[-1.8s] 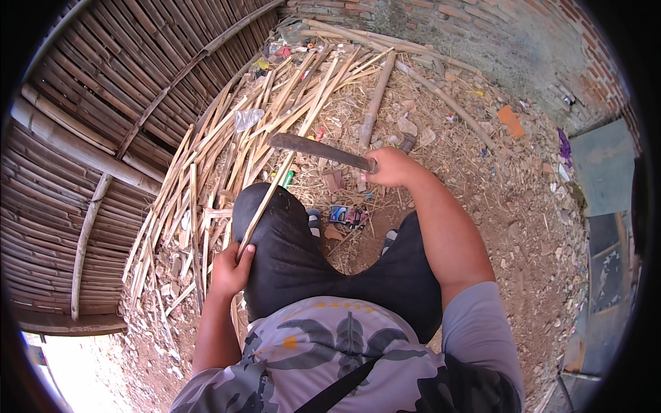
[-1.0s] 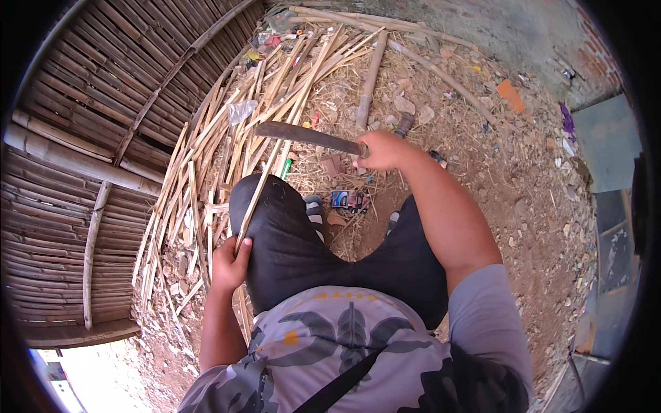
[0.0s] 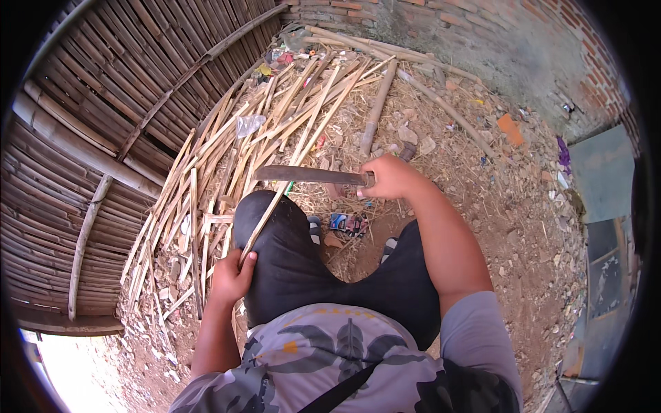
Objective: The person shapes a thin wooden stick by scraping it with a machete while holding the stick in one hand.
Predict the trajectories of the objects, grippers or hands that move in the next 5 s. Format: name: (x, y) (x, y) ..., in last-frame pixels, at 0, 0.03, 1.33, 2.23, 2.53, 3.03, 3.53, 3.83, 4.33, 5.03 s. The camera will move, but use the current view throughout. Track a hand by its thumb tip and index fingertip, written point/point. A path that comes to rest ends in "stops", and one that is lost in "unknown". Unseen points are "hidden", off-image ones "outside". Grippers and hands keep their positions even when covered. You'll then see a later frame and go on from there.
machete with dark blade: (317, 176) (325, 163) (323, 167) (334, 151) (338, 152) (333, 159) (339, 148) (338, 149) (338, 150) (326, 165)
right hand: (365, 192)/(368, 176) (366, 191)/(370, 175) (363, 189)/(367, 173) (366, 186)/(373, 172) (370, 183)/(377, 167) (369, 186)/(374, 172) (370, 183)/(377, 167) (370, 184)/(377, 167) (369, 184)/(376, 166) (367, 190)/(371, 174)

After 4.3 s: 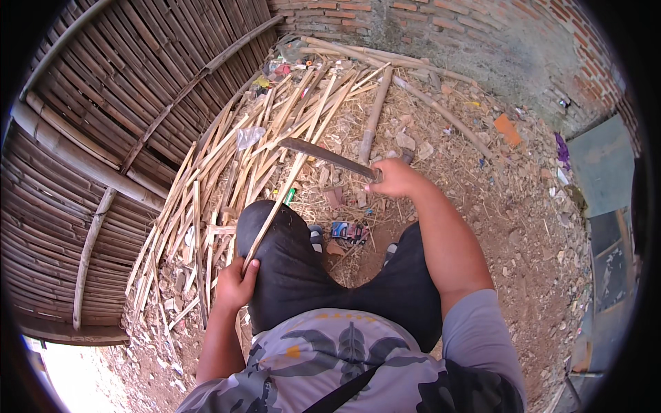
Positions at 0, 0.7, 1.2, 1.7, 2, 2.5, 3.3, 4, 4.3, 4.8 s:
machete with dark blade: (335, 159) (323, 174) (325, 172) (338, 158) (335, 159) (335, 158) (337, 159) (345, 148) (329, 165) (337, 158)

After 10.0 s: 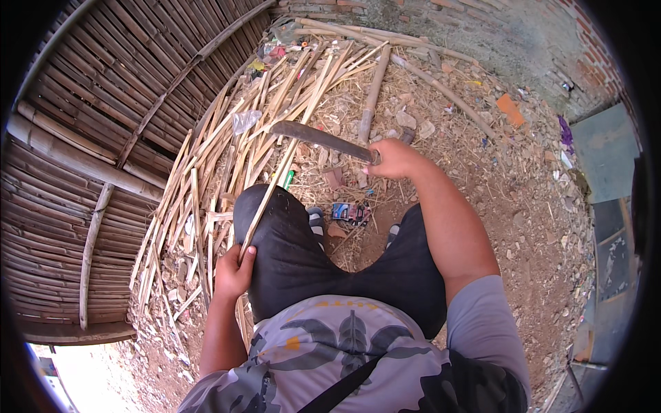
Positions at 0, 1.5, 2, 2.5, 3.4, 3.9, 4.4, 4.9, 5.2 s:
machete with dark blade: (327, 139) (338, 135) (341, 129) (344, 121) (328, 151) (339, 132) (349, 120) (333, 135) (348, 118)
right hand: (366, 174)/(370, 157) (369, 166)/(376, 154) (371, 164)/(378, 153) (372, 158)/(381, 146) (368, 175)/(374, 159) (371, 169)/(378, 153) (373, 162)/(383, 151) (367, 168)/(374, 154) (370, 160)/(380, 150)

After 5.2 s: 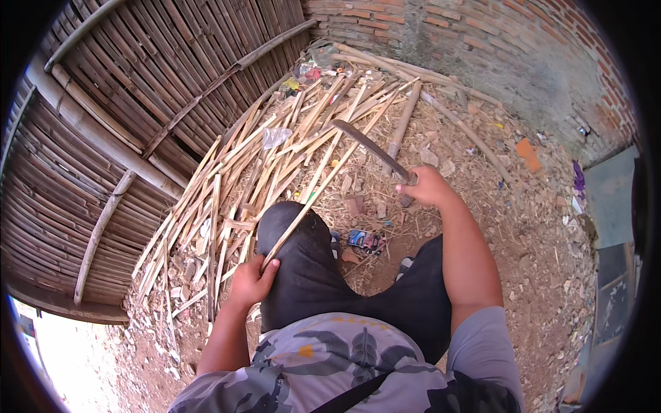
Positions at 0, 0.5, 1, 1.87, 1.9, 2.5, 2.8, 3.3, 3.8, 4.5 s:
machete with dark blade: (378, 151) (365, 165) (348, 191) (356, 182) (352, 189) (379, 156) (364, 175) (377, 160) (375, 160) (375, 165)
right hand: (394, 193)/(403, 184) (392, 202)/(399, 188) (388, 211)/(393, 197) (389, 209)/(396, 193) (390, 208)/(397, 193) (397, 199)/(404, 186) (395, 206)/(402, 191) (398, 201)/(406, 190) stops

